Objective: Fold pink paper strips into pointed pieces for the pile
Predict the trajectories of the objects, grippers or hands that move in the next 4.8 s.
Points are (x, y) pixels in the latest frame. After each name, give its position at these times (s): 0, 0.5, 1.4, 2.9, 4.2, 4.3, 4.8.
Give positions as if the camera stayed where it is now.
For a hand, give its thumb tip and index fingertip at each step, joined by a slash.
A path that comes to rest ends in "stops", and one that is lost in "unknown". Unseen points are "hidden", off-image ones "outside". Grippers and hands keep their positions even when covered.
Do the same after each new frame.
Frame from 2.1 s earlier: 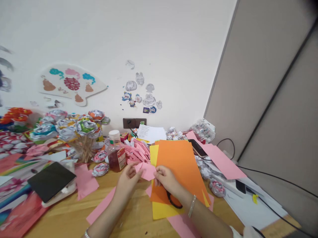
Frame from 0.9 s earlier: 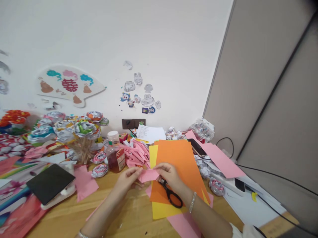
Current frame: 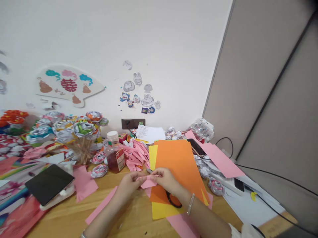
left hand: (149, 176)/(147, 180) (149, 176)/(145, 179) (150, 179)/(150, 179) (147, 179)/(142, 186) (144, 178)/(140, 186) stops
right hand: (149, 177)/(150, 179) (151, 175)/(151, 178) (152, 175)/(153, 178) (151, 178)/(151, 181) (153, 175)/(154, 179) (153, 175)/(155, 178) (154, 173)/(157, 178)

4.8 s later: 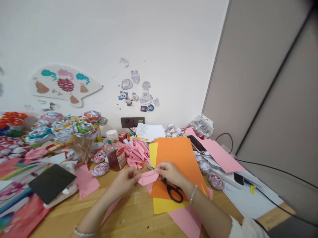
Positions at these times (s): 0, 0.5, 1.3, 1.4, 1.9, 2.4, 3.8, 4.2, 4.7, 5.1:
pink paper strip: (148, 177) (147, 191) (143, 170) (143, 171) (147, 171) (149, 170) (149, 177) (149, 177) (150, 178) (148, 175)
left hand: (143, 175)/(139, 182) (152, 180)/(147, 189) (145, 170)/(140, 167) (146, 170)/(140, 163) (145, 169)/(144, 169) (144, 170)/(145, 166) (150, 172)/(146, 178) (148, 172)/(143, 179) (149, 173)/(145, 182) (147, 172)/(143, 178)
right hand: (155, 170)/(157, 175) (152, 178)/(154, 183) (148, 179)/(152, 182) (149, 179)/(154, 182) (153, 171)/(152, 174) (154, 168)/(150, 165) (150, 175)/(151, 178) (150, 175)/(152, 178) (152, 174)/(153, 177) (153, 172)/(155, 177)

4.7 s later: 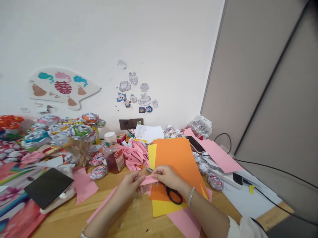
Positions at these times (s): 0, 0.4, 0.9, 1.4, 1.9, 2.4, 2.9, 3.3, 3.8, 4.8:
pink paper strip: (149, 180) (147, 177) (147, 177) (147, 177) (147, 176) (146, 174) (144, 172) (145, 173) (142, 169) (144, 165)
left hand: (148, 175)/(144, 184) (146, 174)/(142, 180) (147, 177)/(146, 176) (146, 176)/(143, 180) (147, 175)/(143, 178) (142, 170)/(141, 175) (138, 167)/(138, 173) (141, 169)/(137, 177) (136, 165)/(132, 176) unknown
right hand: (151, 176)/(152, 179) (152, 174)/(153, 179) (152, 175)/(149, 174) (151, 178)/(149, 177) (150, 178)/(151, 180) (151, 175)/(156, 182) (152, 173)/(156, 181) (151, 175)/(156, 182) (153, 170)/(153, 178) (147, 168)/(149, 176)

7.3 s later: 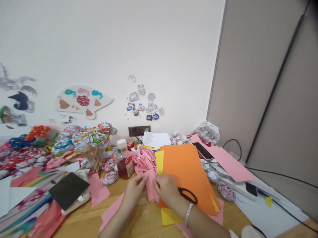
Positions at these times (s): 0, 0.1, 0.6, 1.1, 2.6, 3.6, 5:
pink paper strip: (152, 185) (151, 187) (149, 192) (146, 188) (151, 198) (150, 188) (151, 189)
left hand: (150, 176)/(148, 184) (151, 176)/(149, 185) (151, 176)/(151, 182) (147, 174)/(149, 177) (157, 181)/(158, 190) (154, 178)/(152, 186) (154, 180)/(154, 182)
right hand: (155, 180)/(156, 186) (156, 182)/(156, 186) (149, 187)/(151, 186) (152, 179)/(151, 186) (156, 181)/(156, 182) (155, 178)/(156, 180) (152, 179)/(154, 179)

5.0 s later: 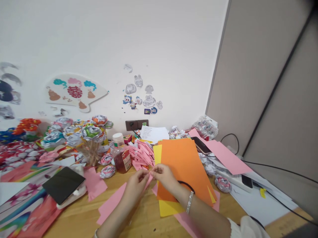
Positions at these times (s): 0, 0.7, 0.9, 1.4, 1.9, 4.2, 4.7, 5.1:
pink paper strip: (148, 182) (146, 185) (146, 185) (148, 179) (150, 176) (152, 180) (151, 177) (152, 174)
left hand: (151, 174)/(152, 176) (154, 175)/(150, 182) (154, 175)/(148, 183) (153, 180)/(145, 185) (147, 186)/(147, 186) (153, 184)/(149, 193) (152, 182)/(149, 189) (152, 175)/(152, 183)
right hand: (149, 173)/(152, 173) (153, 170)/(153, 171) (153, 171)/(153, 171) (156, 166)/(155, 168) (158, 164)/(158, 166) unknown

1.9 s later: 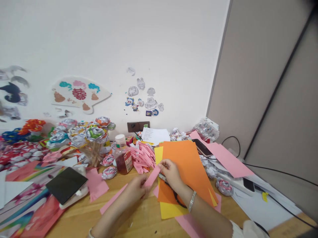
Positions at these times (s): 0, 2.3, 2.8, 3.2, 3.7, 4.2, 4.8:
pink paper strip: (152, 177) (153, 181) (153, 179) (153, 175) (156, 180) (155, 185) (155, 186)
left hand: (149, 188)/(149, 188) (154, 186)/(151, 194) (153, 184)/(150, 190) (153, 176)/(153, 184) unknown

